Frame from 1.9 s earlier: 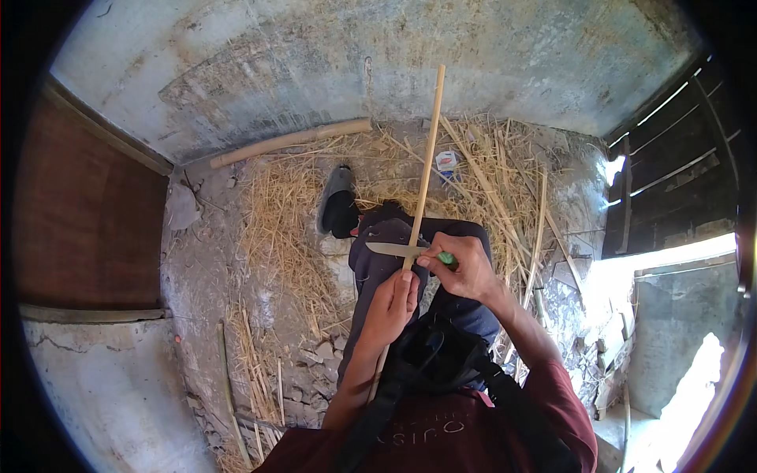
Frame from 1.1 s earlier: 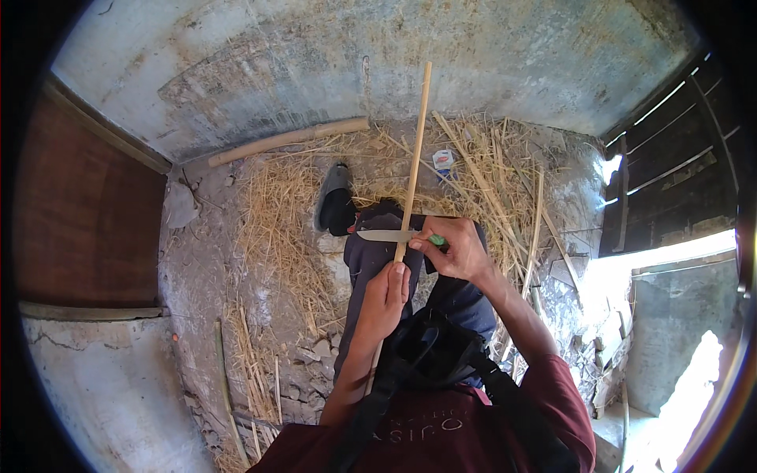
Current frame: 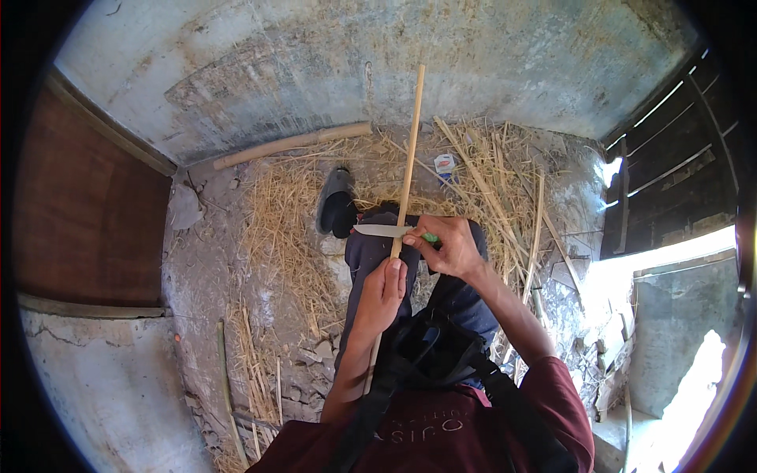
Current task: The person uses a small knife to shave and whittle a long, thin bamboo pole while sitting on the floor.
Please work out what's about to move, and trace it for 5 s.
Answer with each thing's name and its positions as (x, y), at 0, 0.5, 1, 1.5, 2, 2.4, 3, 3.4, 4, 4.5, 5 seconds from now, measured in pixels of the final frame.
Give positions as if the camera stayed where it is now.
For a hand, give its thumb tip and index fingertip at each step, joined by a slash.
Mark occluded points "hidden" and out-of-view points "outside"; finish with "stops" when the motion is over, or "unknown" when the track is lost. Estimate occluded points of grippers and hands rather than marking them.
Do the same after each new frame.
long thin bamboo strip: (401, 222) (388, 223) (388, 219) (398, 206) (409, 206) (413, 207) (410, 207) (412, 208) (410, 205) (399, 199) (409, 195)
small green-handled knife: (403, 232) (398, 236) (395, 233) (404, 226) (404, 226) (426, 197) (435, 148) (432, 151) (457, 85) (457, 68) (444, 94)
left hand: (395, 259)/(404, 280) (384, 262)/(395, 281) (384, 259)/(394, 276) (393, 257)/(399, 275) (402, 259)/(405, 275) (404, 261)/(409, 280) (403, 259)/(406, 278) (404, 263)/(407, 278) (401, 266)/(404, 282) (397, 236)/(397, 240) (415, 212)/(405, 198)
right hand: (407, 239)/(418, 237) (405, 244)/(414, 239) (403, 240)/(412, 234) (413, 233)/(423, 229) (412, 234)/(423, 230) (429, 206)/(438, 205) (438, 147)/(449, 150) (437, 153)/(447, 153) (458, 86)/(467, 88) (438, 82)/(432, 74) (426, 91)/(413, 89)

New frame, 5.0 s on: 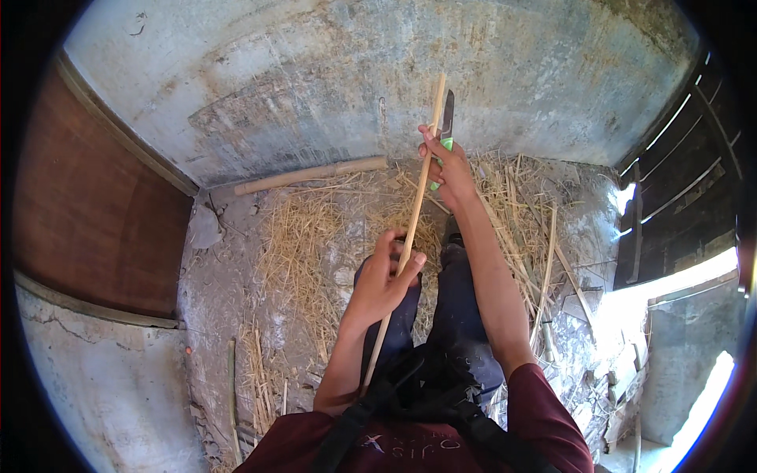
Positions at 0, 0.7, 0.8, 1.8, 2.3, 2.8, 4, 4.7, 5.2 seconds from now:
long thin bamboo strip: (410, 234) (406, 237) (404, 239) (415, 196) (412, 196) (405, 197) (410, 176) stops
small green-handled knife: (447, 134) (447, 137) (444, 138) (438, 157) (420, 169) (406, 166) (439, 72) (470, 121) (438, 127)
left hand: (414, 251)/(407, 236) (423, 188)/(430, 195) (425, 186)/(432, 194) (422, 169)/(433, 189) (414, 167)/(428, 191) (409, 165)/(419, 188) (413, 172)/(416, 192) (418, 171)/(419, 186) (425, 155)/(423, 181)
right hand: (429, 132)/(418, 129) (429, 142)/(422, 144) (424, 145)/(419, 148) (443, 142)/(437, 150) (424, 162)/(429, 176) (417, 156)/(428, 170) (450, 69)/(452, 87) (477, 115)/(473, 128) (445, 121)/(450, 137)

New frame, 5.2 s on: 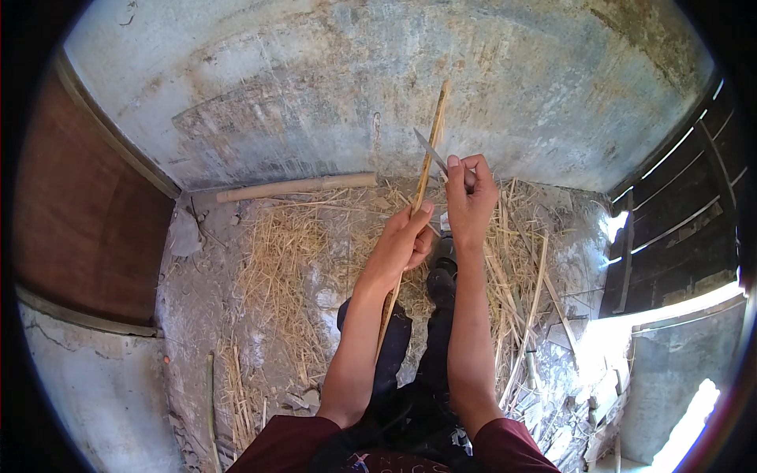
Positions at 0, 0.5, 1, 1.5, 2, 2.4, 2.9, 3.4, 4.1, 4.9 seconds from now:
small green-handled knife: (444, 164) (418, 177) (431, 181) (419, 185) (428, 188) (426, 196) (416, 206) (411, 202) (412, 206) (420, 167)
left hand: (428, 200)/(422, 228) (421, 206)/(419, 232) (418, 201)/(421, 231) (410, 201)/(414, 232) (431, 206)/(433, 236) (425, 207)/(428, 236) (404, 200)/(421, 234) (401, 201)/(413, 232) (407, 205)/(415, 233) (412, 206)/(413, 239)
right hand: (453, 159)/(456, 177) (431, 169)/(445, 190) (443, 168)/(446, 186) (431, 175)/(444, 190) (443, 173)/(455, 195) (442, 185)/(453, 197) (431, 194)/(443, 204) (422, 194)/(437, 203) (423, 196)/(437, 204) (433, 159)/(443, 173)

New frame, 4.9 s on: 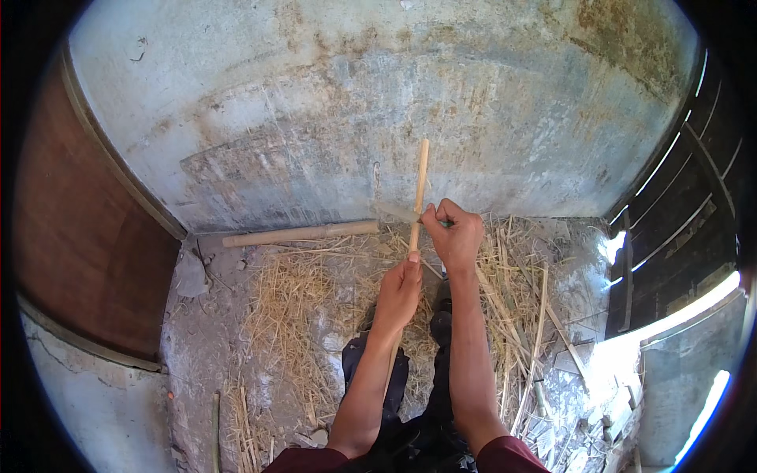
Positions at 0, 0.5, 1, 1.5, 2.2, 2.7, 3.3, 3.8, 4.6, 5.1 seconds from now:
long thin bamboo strip: (412, 258) (421, 255) (430, 258) (424, 266) (419, 269) (414, 266) (417, 267) (409, 267) (415, 273) (414, 272)
small green-handled knife: (416, 218) (431, 190) (492, 189) (451, 220) (430, 266) stops
left hand: (411, 254)/(413, 284) (423, 260)/(420, 285) (431, 263)/(430, 291) (419, 257)/(429, 283) (419, 262)/(430, 278) (414, 262)/(420, 282) (413, 257)/(421, 279) (408, 254)/(415, 280) (415, 262)/(424, 274) (412, 259)/(420, 290)
right hand: (428, 209)/(438, 221) (442, 183)/(450, 201) (499, 186)/(491, 197) (456, 229)/(459, 222) (439, 275)/(440, 262) (447, 254)/(445, 245) (513, 223)/(496, 214) (469, 274)/(463, 252) (444, 264)/(439, 267) (444, 261)/(441, 265)

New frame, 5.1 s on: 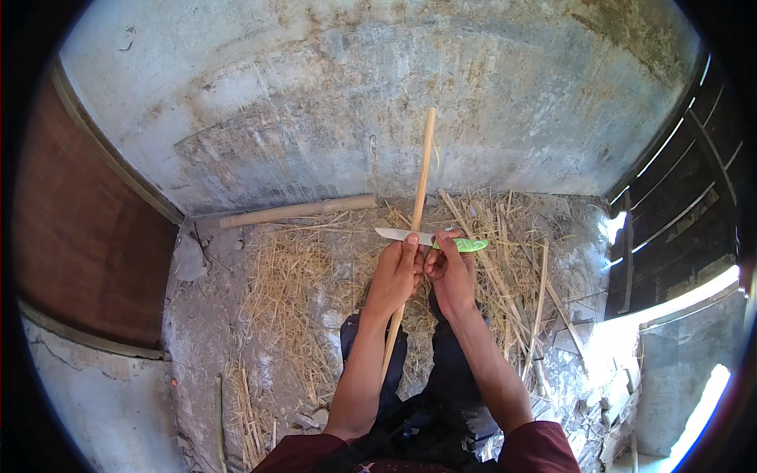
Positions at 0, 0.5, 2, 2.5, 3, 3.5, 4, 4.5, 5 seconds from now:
small green-handled knife: (431, 240) (433, 233) (435, 242) (439, 232) (443, 244) (446, 233) (445, 242) stops
right hand: (444, 234)/(441, 238) (443, 227)/(442, 230) (445, 237)/(449, 241) (447, 227)/(448, 231) (453, 237)/(455, 244) (455, 228)/(457, 235) (451, 235)/(455, 242) (451, 231)/(455, 239) (456, 233)/(453, 234)

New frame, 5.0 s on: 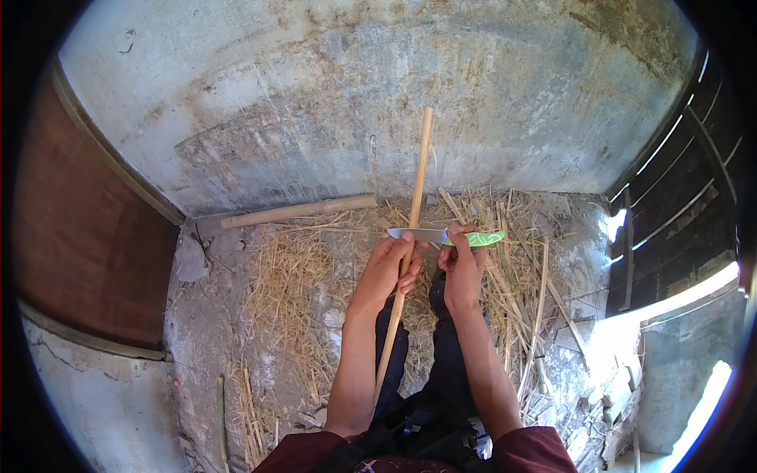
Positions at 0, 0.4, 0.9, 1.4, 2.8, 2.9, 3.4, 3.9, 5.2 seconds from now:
small green-handled knife: (444, 236) (439, 237) (437, 243) (442, 238) (436, 227) (434, 224) (431, 200) (427, 178) (479, 135)
right hand: (455, 230)/(453, 232) (493, 230)/(506, 216) (455, 264)/(459, 247) (450, 245)/(462, 239) (441, 234)/(453, 231) (440, 232)/(453, 230) (435, 206)/(450, 207) (429, 182)/(447, 183) (482, 138)/(491, 145)

